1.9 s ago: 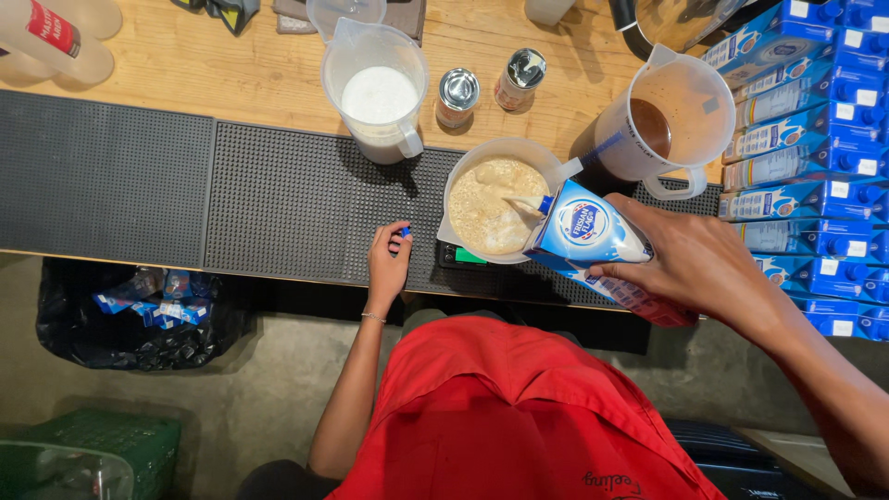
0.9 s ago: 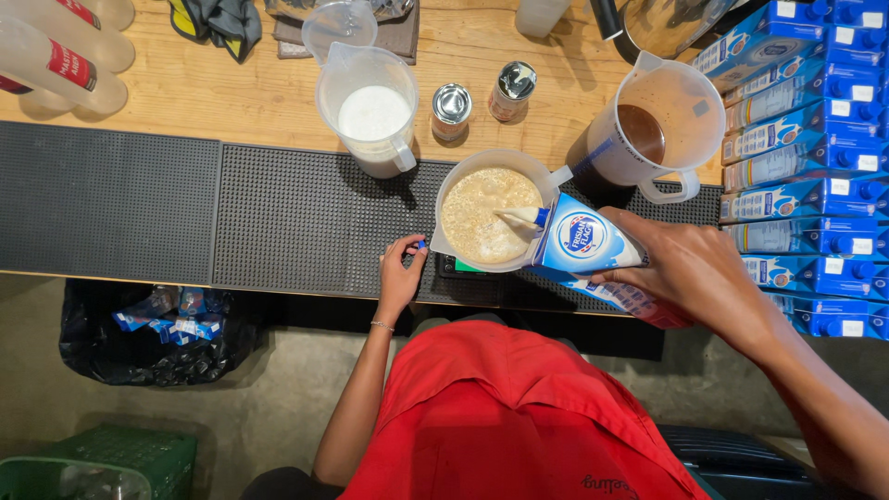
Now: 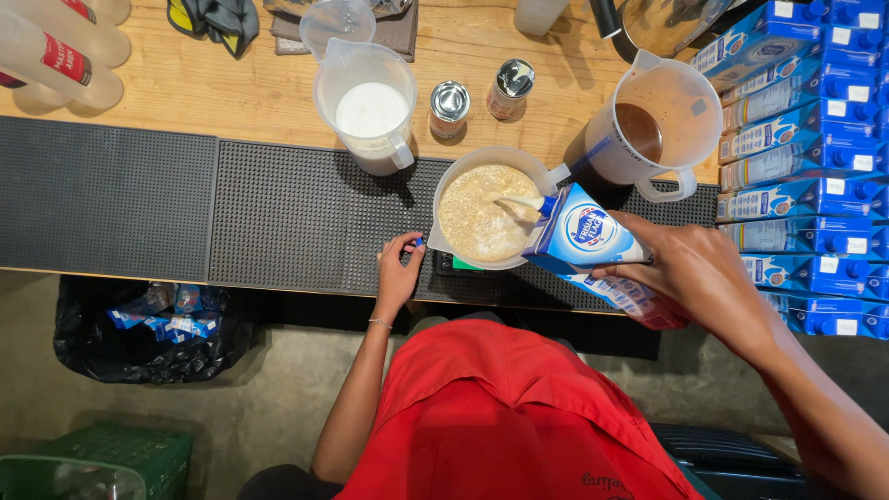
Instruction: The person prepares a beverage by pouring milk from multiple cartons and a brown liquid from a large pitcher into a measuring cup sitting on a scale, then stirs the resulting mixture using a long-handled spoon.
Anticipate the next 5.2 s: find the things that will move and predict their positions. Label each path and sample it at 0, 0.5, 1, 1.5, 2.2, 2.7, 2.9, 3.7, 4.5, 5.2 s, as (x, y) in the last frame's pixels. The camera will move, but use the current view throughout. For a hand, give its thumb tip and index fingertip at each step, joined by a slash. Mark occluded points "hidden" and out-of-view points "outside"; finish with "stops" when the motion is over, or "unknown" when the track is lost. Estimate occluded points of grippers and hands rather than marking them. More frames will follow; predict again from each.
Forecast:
blue Frisian Flag milk carton: (601, 251) (602, 252) (602, 255) (605, 254) (605, 239) (601, 249) (599, 264) (605, 248) (644, 289) (729, 277)
small blue carton cap: (417, 242) (418, 241) (418, 241) (418, 243) (417, 241) (418, 241) (418, 243) (385, 206) (658, 242) hidden
left hand: (422, 247)/(423, 237) (422, 247)/(423, 237) (422, 247)/(424, 236) (422, 247)/(424, 237) (422, 248)/(424, 237) (423, 248)/(423, 236) (422, 248)/(423, 236) (383, 210)/(388, 197) (662, 255)/(678, 227) (746, 244)/(774, 240)
right hand: (600, 274)/(598, 209) (599, 278)/(604, 214) (601, 276)/(598, 219) (605, 276)/(603, 224) (605, 276)/(618, 210) (599, 282)/(610, 227) (597, 293)/(610, 235) (610, 287)/(621, 231) (620, 313)/(643, 282) (673, 290)/(708, 273)

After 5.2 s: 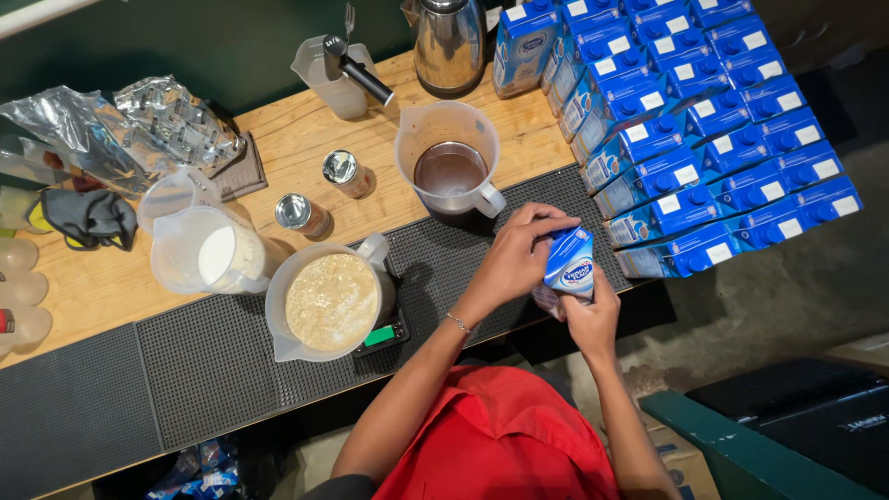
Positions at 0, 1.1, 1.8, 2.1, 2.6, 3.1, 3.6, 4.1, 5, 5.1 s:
blue Frisian Flag milk carton: (567, 269) (518, 275) stops
long twisted metal bar spoon: (347, 33) (347, 33) (261, 72) (295, 95) (416, 323) (421, 325) (420, 318) (439, 301) (439, 288) (436, 288)
left hand: (557, 238)/(576, 224) (444, 346)/(446, 325) (373, 367)/(377, 354) (341, 360)/(348, 350) stops
right hand: (560, 288)/(578, 260) (355, 30)/(370, 8) (262, 23)/(272, 42) (327, 74)/(321, 82) (511, 328)/(502, 330) (506, 322)/(498, 327) (508, 297)/(493, 310) (544, 280)/(523, 289) (534, 257)/(523, 266) (529, 254)/(517, 266)

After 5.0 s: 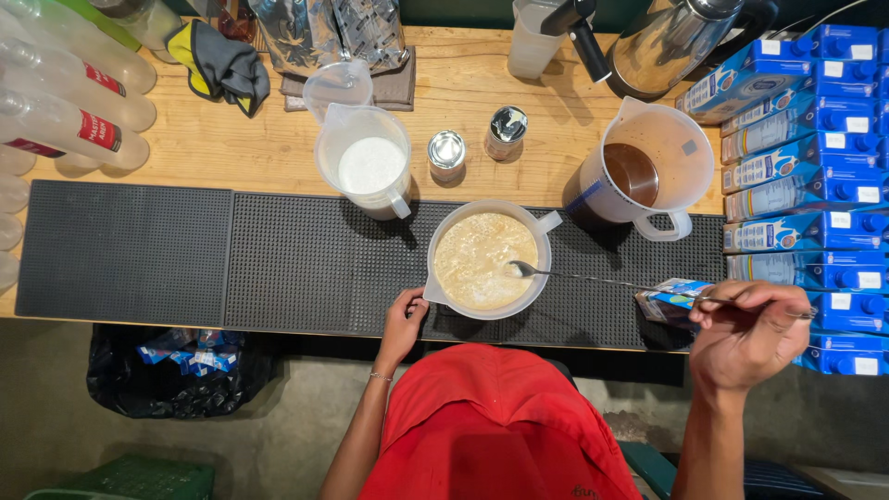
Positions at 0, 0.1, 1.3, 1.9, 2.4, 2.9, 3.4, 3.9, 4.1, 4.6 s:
long twisted metal bar spoon: (646, 289) (642, 287) (610, 267) (641, 21) (558, 21) (629, 79) (600, 302) (540, 314) (562, 310) (547, 309)
right hand: (798, 303)/(748, 302) (791, 298)/(741, 299) (747, 256)/(709, 264) (729, 49)/(702, 46) (580, 26)/(568, 33) (716, 133)/(686, 121) (709, 380)/(675, 361) (626, 374)/(595, 358) (655, 382)/(623, 359) (630, 351)/(599, 341)

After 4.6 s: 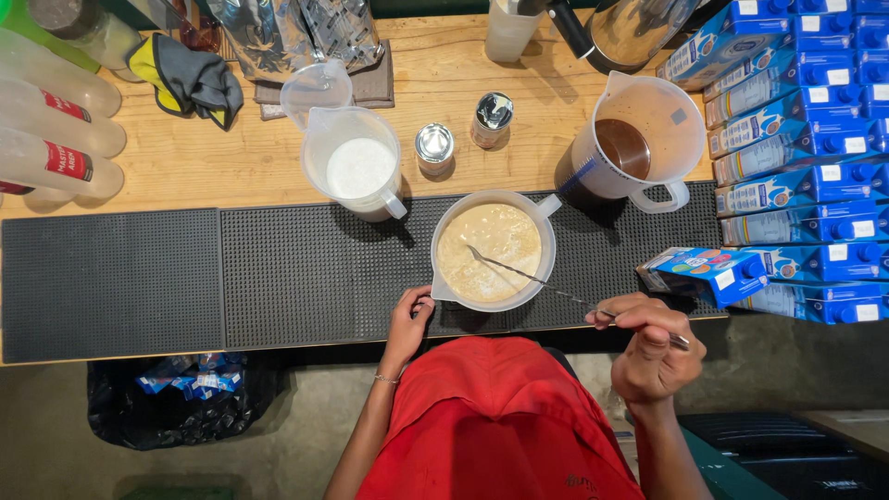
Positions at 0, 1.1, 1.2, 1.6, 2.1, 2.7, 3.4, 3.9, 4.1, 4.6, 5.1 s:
long twisted metal bar spoon: (563, 293) (555, 249) (555, 249) (555, 249) (555, 249) (555, 249) (555, 249) (555, 249) (555, 249) (416, 323) (394, 261)
clear measuring jug of milky coffee mixture: (493, 250) (493, 250) (493, 250) (493, 250) (495, 245) (489, 244) (374, 279) (360, 275) stops
left hand: (429, 302)/(435, 289) (464, 309)/(434, 266) (468, 310)/(435, 267) (470, 308)/(439, 266) (476, 305)/(432, 263) (484, 307)/(426, 233) (364, 338)/(326, 251) (355, 330)/(322, 247) (350, 325)/(325, 259) (377, 321)/(351, 261) (343, 294)/(334, 261)
right hand: (657, 326)/(621, 320) (522, 281)/(521, 266) (521, 281)/(520, 266) (507, 293)/(506, 280) (557, 241)/(554, 232) (548, 175)/(540, 201) (462, 225)/(459, 250) (466, 250)/(455, 225) (433, 312)/(438, 268) (387, 353)/(406, 323) (377, 267)/(376, 266)

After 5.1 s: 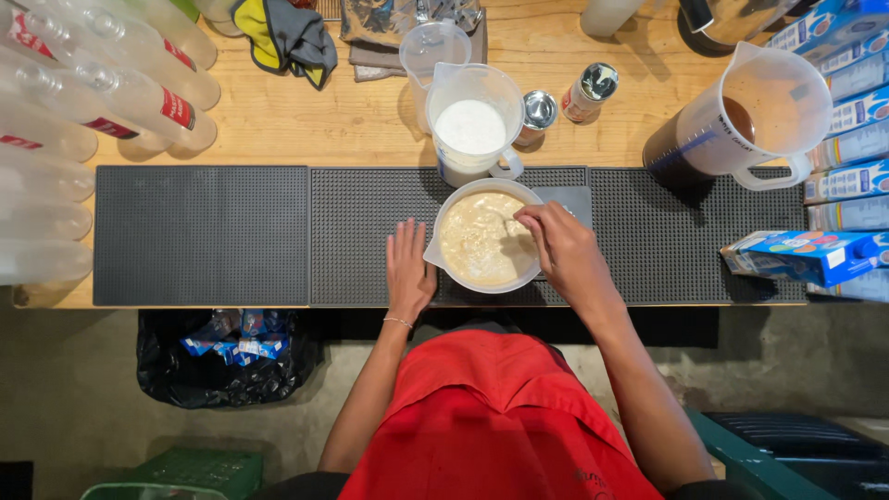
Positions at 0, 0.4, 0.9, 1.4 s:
long twisted metal bar spoon: (517, 222) (496, 230) (502, 212) (505, 241)
right hand: (523, 222)/(517, 222) (495, 227)/(488, 225) (497, 213)/(493, 213) (502, 222)/(497, 233)

